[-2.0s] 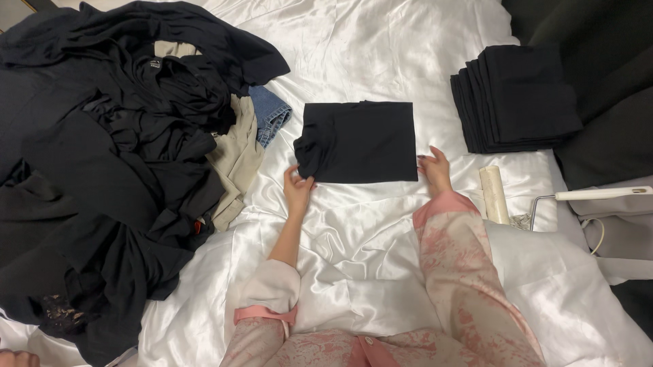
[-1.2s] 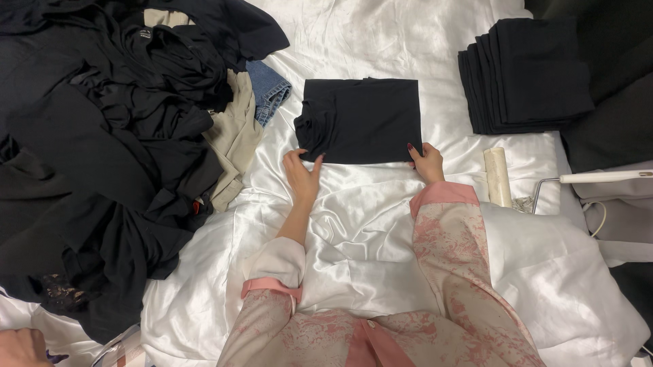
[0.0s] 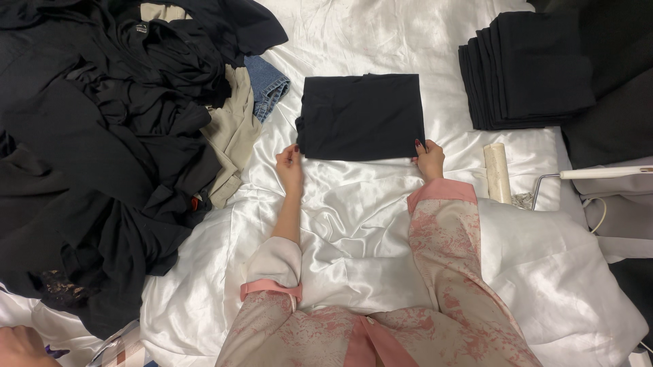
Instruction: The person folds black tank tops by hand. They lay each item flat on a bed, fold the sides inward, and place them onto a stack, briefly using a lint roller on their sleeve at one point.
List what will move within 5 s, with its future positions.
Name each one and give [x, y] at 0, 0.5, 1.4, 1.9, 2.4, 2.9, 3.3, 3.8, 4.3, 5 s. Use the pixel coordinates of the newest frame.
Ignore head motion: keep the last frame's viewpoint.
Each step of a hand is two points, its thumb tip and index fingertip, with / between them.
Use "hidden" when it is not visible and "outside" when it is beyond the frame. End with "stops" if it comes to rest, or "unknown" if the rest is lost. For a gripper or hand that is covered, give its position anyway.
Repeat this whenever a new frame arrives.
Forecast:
black tank top: [361, 117] [363, 127] [361, 126] [355, 122] [357, 122] [363, 121] [365, 126] [364, 129] [359, 133] [352, 124]
left hand: [298, 149]/[299, 147] [293, 119]/[291, 122] [311, 99]/[296, 95] [305, 87]/[293, 74] [303, 125]/[289, 118] [307, 149]/[299, 151] [311, 155]/[305, 148] [314, 166]/[307, 171] [310, 166]/[299, 165] [353, 131]/[353, 112]
right hand: [417, 141]/[416, 150] [417, 143]/[422, 152] [419, 101]/[425, 91] [407, 81]/[410, 75] [401, 111]/[413, 93] [416, 132]/[428, 139] [423, 143]/[425, 151] [427, 145]/[427, 153] [419, 155]/[425, 154] [353, 133]/[353, 111]

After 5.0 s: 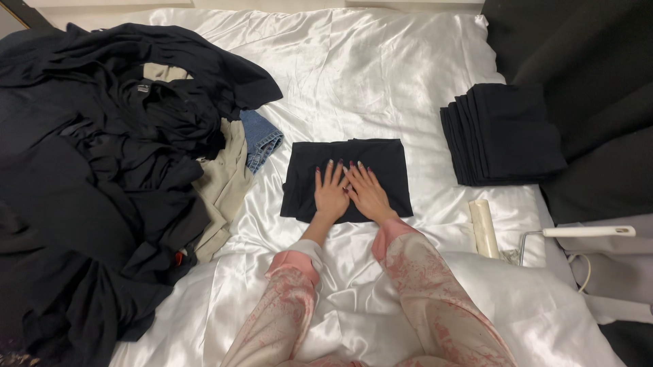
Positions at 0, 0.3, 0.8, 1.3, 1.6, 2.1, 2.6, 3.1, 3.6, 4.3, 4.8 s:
black tank top: [347, 180] [347, 180] [347, 180] [348, 180] [346, 181] [350, 184] [349, 183] [390, 178] [382, 229] [334, 205] [357, 165]
left hand: [348, 187]/[348, 169] [333, 159]/[327, 141] [294, 155]/[288, 143] [297, 143]/[291, 139] [397, 208]/[391, 176] [386, 225]/[408, 207] [392, 205]/[397, 192] [361, 141]/[355, 108] [331, 204]/[359, 185] [289, 149]/[290, 138] [298, 182]/[304, 185]
right hand: [348, 189]/[348, 168] [359, 163]/[361, 144] [402, 161]/[405, 147] [407, 170]/[407, 171] [409, 172]/[407, 173] [406, 152]/[410, 156] [414, 160]/[420, 146] [448, 191]/[467, 140] [446, 209]/[447, 192] [420, 175]/[424, 165] [417, 201]/[417, 190]

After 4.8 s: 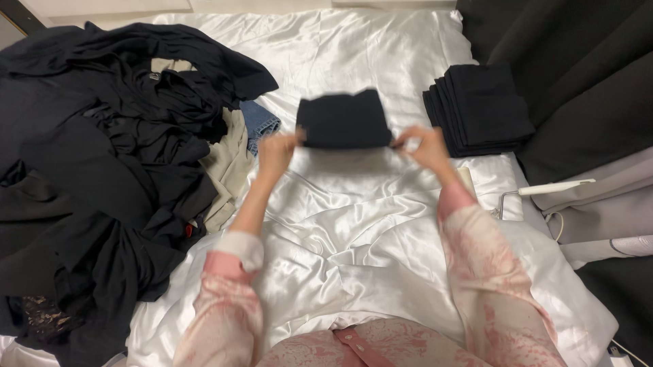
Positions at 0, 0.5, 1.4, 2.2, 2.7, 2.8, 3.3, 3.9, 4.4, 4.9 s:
black tank top: [343, 121] [342, 169] [342, 168] [342, 168] [340, 168] [340, 167] [340, 171] stops
left hand: [293, 141]/[299, 143] [305, 188]/[313, 186] [321, 172]/[316, 152] [319, 169]/[312, 151] [317, 169]/[311, 152] [317, 170]/[311, 152] [317, 170]/[311, 152] [317, 170]/[311, 153] [316, 172]/[312, 156] [294, 188]/[310, 170]
right hand: [397, 151]/[396, 140] [371, 187]/[358, 183] [320, 173]/[319, 154] [401, 129]/[402, 124] [374, 135]/[377, 136] [383, 134]/[384, 135] [371, 136]/[376, 139] [386, 137]/[385, 140] [470, 136]/[472, 136] [391, 178]/[370, 164]

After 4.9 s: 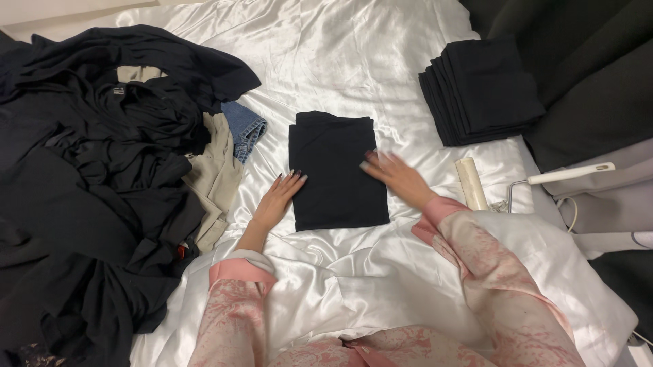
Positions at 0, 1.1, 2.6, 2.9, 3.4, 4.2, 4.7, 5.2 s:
black tank top: [336, 172] [330, 148] [331, 147] [332, 152] [348, 167] [513, 29] [498, 71] [498, 79]
left hand: [287, 195]/[302, 174] [295, 163]/[293, 165] [304, 141]/[289, 131] [300, 161]/[291, 155] [299, 170]/[300, 166] [408, 109]/[405, 89] [366, 165]/[367, 157] [365, 168]/[367, 157]
right hand: [390, 175]/[367, 162] [371, 146]/[374, 144] [354, 134]/[363, 118] [370, 141]/[380, 136] [377, 166]/[373, 164] [517, 62]/[528, 47] [501, 97]/[517, 86] [487, 121]/[503, 121]

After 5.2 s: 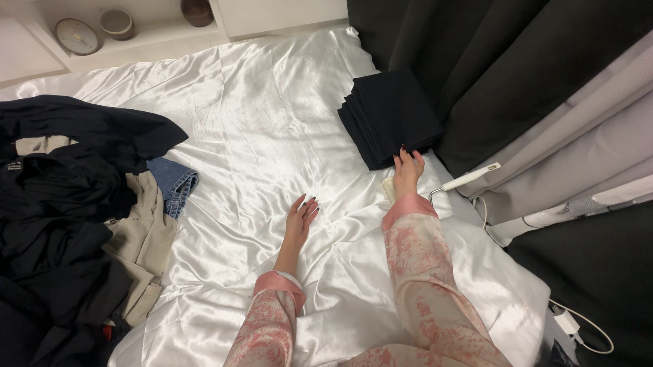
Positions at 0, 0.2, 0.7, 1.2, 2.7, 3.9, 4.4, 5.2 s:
black tank top: [63, 187] [63, 187] [63, 187] [63, 187] [96, 203] [298, 206] [269, 194] [252, 202]
left hand: [304, 206]/[305, 196] [300, 210]/[300, 199] [287, 227]/[289, 214] [239, 249]/[230, 235] [199, 202]/[201, 187] [136, 180]/[157, 161] [237, 224]/[232, 227] [223, 187]/[243, 179]
right hand: [402, 147]/[415, 145] [404, 144]/[424, 137] [356, 165]/[382, 149] [248, 241]/[247, 218] [215, 228]/[224, 184] [330, 135]/[324, 130] [323, 188]/[334, 181] [292, 193]/[285, 188]

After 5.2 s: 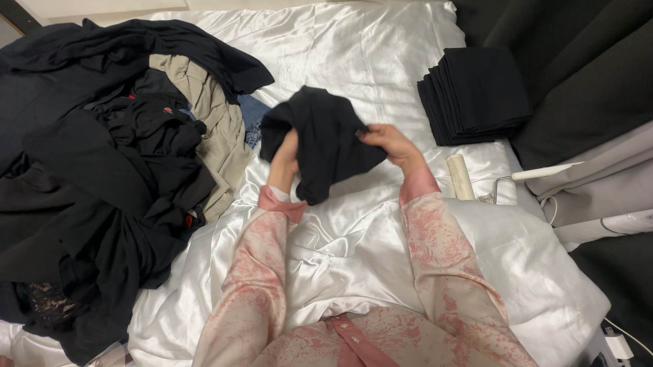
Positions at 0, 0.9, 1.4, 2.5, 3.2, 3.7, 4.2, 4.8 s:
black tank top: [321, 138] [313, 138] [313, 137] [362, 136] [320, 2] [336, 32] [328, 101] [338, 131]
left hand: [301, 117]/[318, 115] [268, 143]/[260, 138] [284, 149]/[271, 138] [224, 105]/[228, 92] [222, 17]/[219, 10] [226, 86]/[236, 69] [257, 180]/[261, 170] [254, 197]/[257, 194]
right hand: [362, 135]/[355, 131] [389, 146]/[388, 141] [355, 148]/[344, 139] [517, 69]/[514, 77] unknown

